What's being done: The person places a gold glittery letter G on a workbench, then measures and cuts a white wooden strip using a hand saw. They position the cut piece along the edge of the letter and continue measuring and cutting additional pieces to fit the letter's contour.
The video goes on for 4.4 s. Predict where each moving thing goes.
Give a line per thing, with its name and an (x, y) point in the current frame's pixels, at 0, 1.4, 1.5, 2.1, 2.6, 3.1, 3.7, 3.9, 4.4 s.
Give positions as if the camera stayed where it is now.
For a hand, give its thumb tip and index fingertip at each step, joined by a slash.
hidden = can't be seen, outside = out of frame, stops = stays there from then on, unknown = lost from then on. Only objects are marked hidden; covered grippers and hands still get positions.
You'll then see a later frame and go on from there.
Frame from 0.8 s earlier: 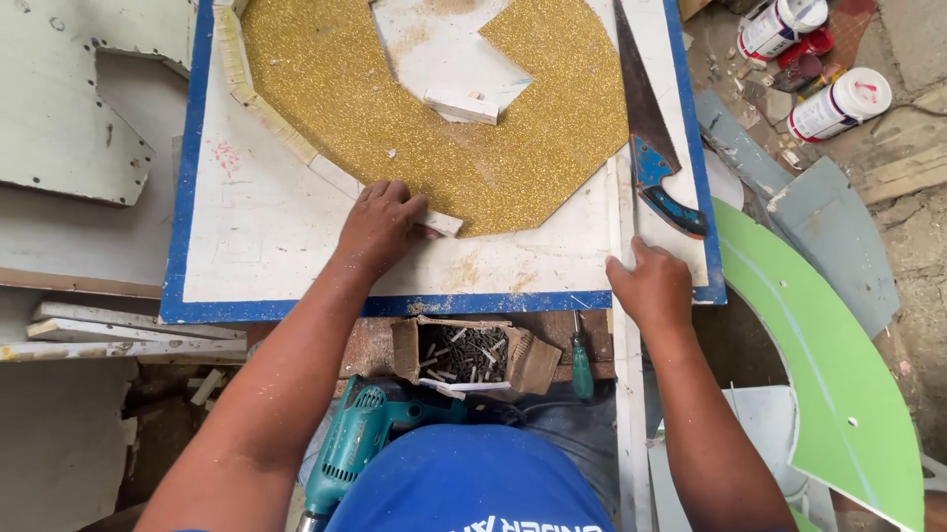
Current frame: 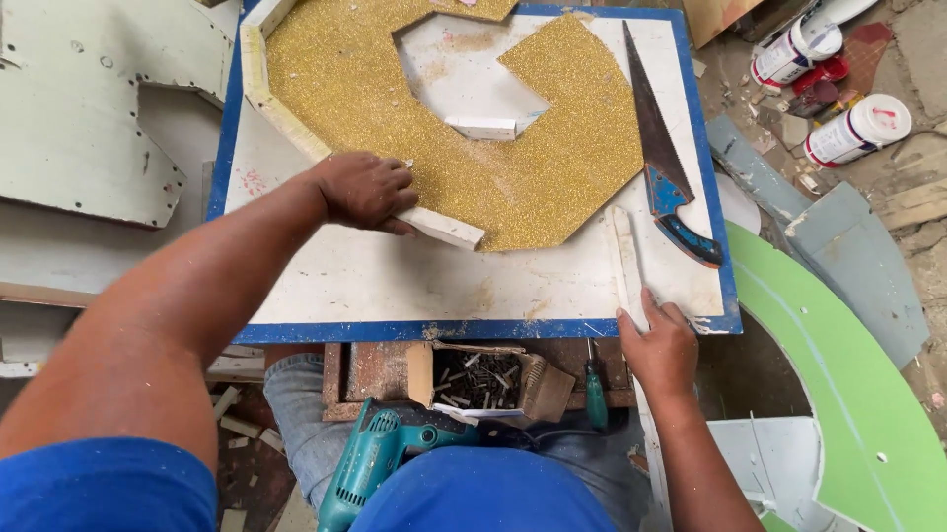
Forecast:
gold glittery letter G: (382, 121) (365, 128) (362, 131) (366, 127) (365, 139) stops
long white wooden strip: (645, 384) (637, 378) (638, 384) (642, 407) (660, 379) (685, 431) (496, 375) (500, 388) (482, 453)
left hand: (410, 240)/(396, 200) (435, 259)/(424, 229) (356, 187)/(316, 168) (297, 171)/(287, 185) (373, 206)/(348, 175) (440, 289)/(432, 263) (473, 244)/(464, 229) (444, 242)/(435, 228) (397, 274)/(392, 250)
right hand: (625, 313)/(647, 292) (627, 288)/(654, 271) (616, 295)/(653, 267) (615, 299)/(631, 262) (654, 438)/(681, 383) (769, 523)/(755, 470) (542, 366)/(518, 379) (509, 356)/(488, 365) (579, 459)/(564, 424)

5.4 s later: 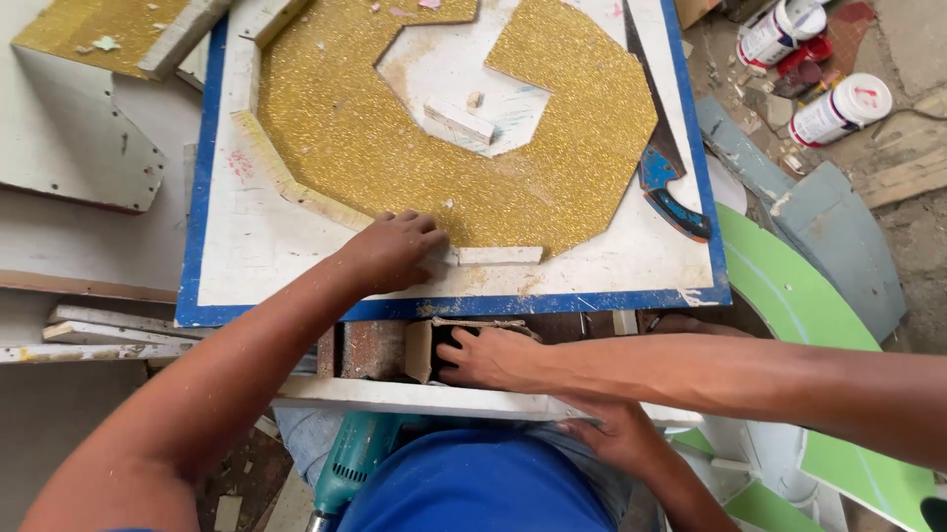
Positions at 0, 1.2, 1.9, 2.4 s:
long white wooden strip: (481, 403) (516, 382) (521, 371) (512, 371)
left hand: (432, 280)/(442, 250) (464, 127)/(483, 97) (450, 95)/(465, 103) (518, 271)/(508, 251)
right hand: (561, 428)/(555, 390) (550, 380)/(529, 367) (537, 386)/(540, 349) (650, 206)/(672, 174)

